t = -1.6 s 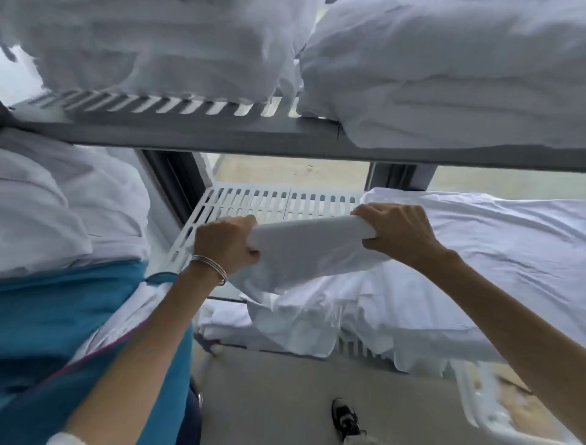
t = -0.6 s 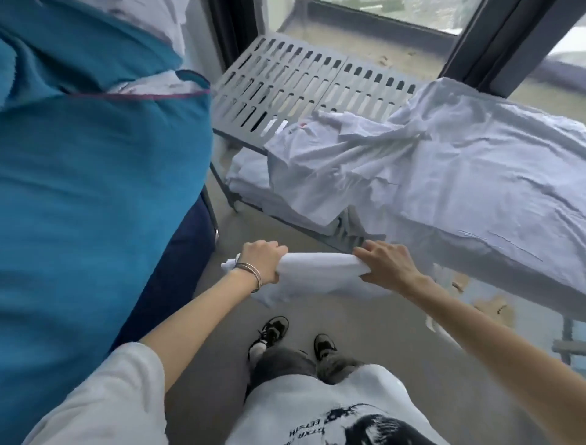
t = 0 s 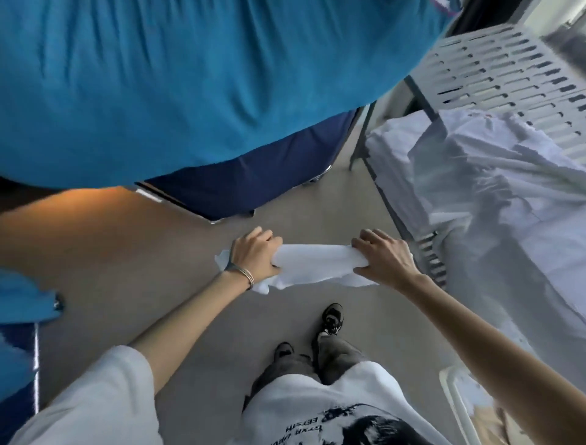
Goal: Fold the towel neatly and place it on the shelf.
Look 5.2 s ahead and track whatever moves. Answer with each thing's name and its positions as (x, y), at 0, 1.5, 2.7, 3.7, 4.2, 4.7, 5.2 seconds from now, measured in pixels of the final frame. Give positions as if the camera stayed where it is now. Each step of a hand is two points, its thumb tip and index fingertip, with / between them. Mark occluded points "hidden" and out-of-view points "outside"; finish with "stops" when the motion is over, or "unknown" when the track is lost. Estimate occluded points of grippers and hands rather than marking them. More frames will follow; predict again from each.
small folded white towel: (311, 264) outside hidden hidden hidden hidden hidden
left hand: (270, 281)/(269, 260) outside unknown
right hand: (362, 277)/(358, 255) outside unknown

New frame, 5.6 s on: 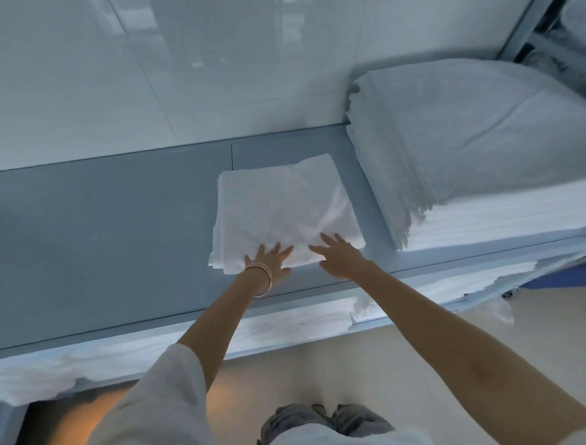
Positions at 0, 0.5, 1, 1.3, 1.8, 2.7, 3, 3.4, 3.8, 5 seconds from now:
small folded white towel: (282, 213) (295, 218) hidden hidden hidden hidden hidden hidden hidden hidden
left hand: (289, 268)/(291, 246) (428, 313)/(441, 298) outside outside outside unknown
right hand: (319, 258)/(307, 241) (470, 348)/(473, 314) outside outside unknown

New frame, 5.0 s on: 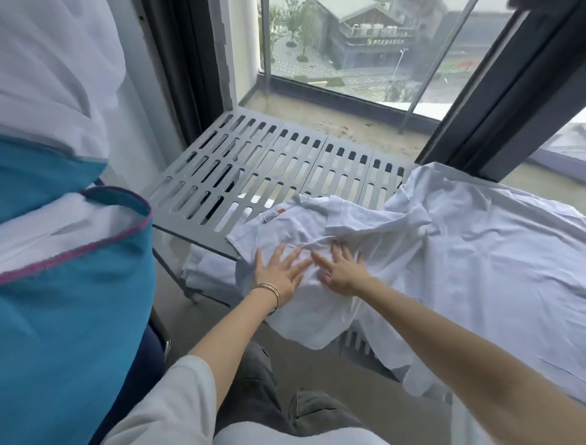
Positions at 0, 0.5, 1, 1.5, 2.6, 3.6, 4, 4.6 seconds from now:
large white sheet: (453, 271) (443, 274) (425, 264) (415, 266) (406, 255) (395, 246) (392, 243) (420, 258)
left hand: (301, 271)/(310, 252) (265, 242)/(269, 222) (262, 231)/(250, 209) (253, 235)/(239, 215) (258, 231)/(250, 207) (198, 225)/(165, 234) (213, 229)/(208, 240) (296, 247)/(313, 233)
right hand: (318, 270)/(312, 250) (295, 246)/(299, 226) (291, 224)/(285, 213) (298, 222)/(303, 205) (295, 258)/(296, 229) (276, 268)/(259, 243) (247, 253)/(242, 226) (306, 222)/(297, 213)

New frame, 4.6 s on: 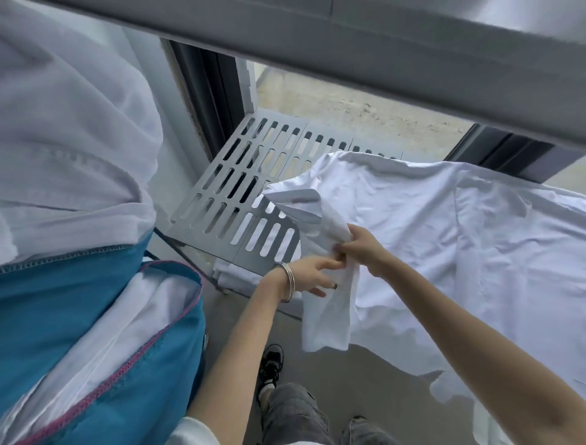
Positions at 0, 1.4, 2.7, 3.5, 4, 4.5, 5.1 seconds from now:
large white sheet: (449, 261) (553, 300) outside outside outside outside outside
left hand: (330, 281)/(345, 263) (373, 199)/(372, 201) (406, 240)/(414, 243) outside unknown
right hand: (337, 250)/(328, 240) (533, 364)/(514, 347) outside/(566, 337) outside outside outside outside

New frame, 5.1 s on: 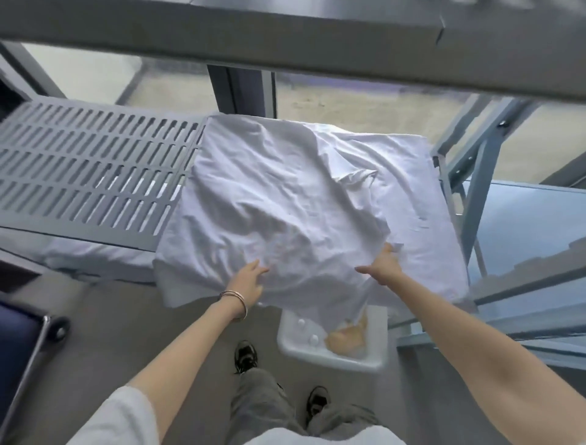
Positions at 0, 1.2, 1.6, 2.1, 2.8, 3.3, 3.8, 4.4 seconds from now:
large white sheet: (307, 216) (308, 215) (290, 206) (211, 206) (222, 218) (237, 205) (220, 201) (206, 208)
left hand: (257, 283)/(267, 265) (184, 233)/(180, 213) (145, 219)/(163, 201) (98, 235)/(88, 219) (186, 217)/(188, 198) (208, 199)/(206, 183) (116, 209)/(109, 191) (111, 184)/(108, 173)
right hand: (356, 270)/(388, 244) (293, 259)/(287, 239) (247, 251)/(249, 231) (202, 230)/(205, 217) (267, 148)/(264, 149) (299, 156)/(304, 145) (213, 182)/(222, 170) (193, 222)/(208, 237)

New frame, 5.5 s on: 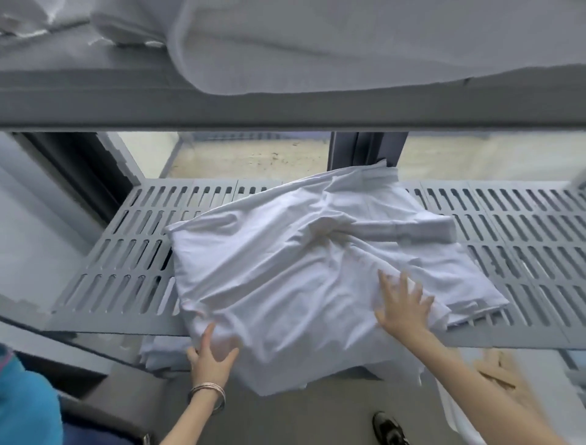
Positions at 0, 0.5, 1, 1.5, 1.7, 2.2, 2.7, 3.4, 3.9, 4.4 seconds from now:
large white sheet: (325, 271) (391, 279) (457, 287) (470, 304) (456, 309) (451, 304) (458, 313) (454, 298) (441, 291) (445, 291)
left hand: (236, 350)/(214, 322) (423, 370)/(386, 342) (509, 368)/(455, 345) (334, 383)/(287, 397) (296, 368)/(257, 361) (244, 357)/(244, 373) (237, 355)/(252, 351) (230, 375)/(231, 347) (311, 363)/(286, 327) (348, 379)/(349, 363)
right hand: (378, 311)/(379, 274) (466, 258)/(447, 240) (559, 410)/(531, 376) outside outside outside outside outside outside outside

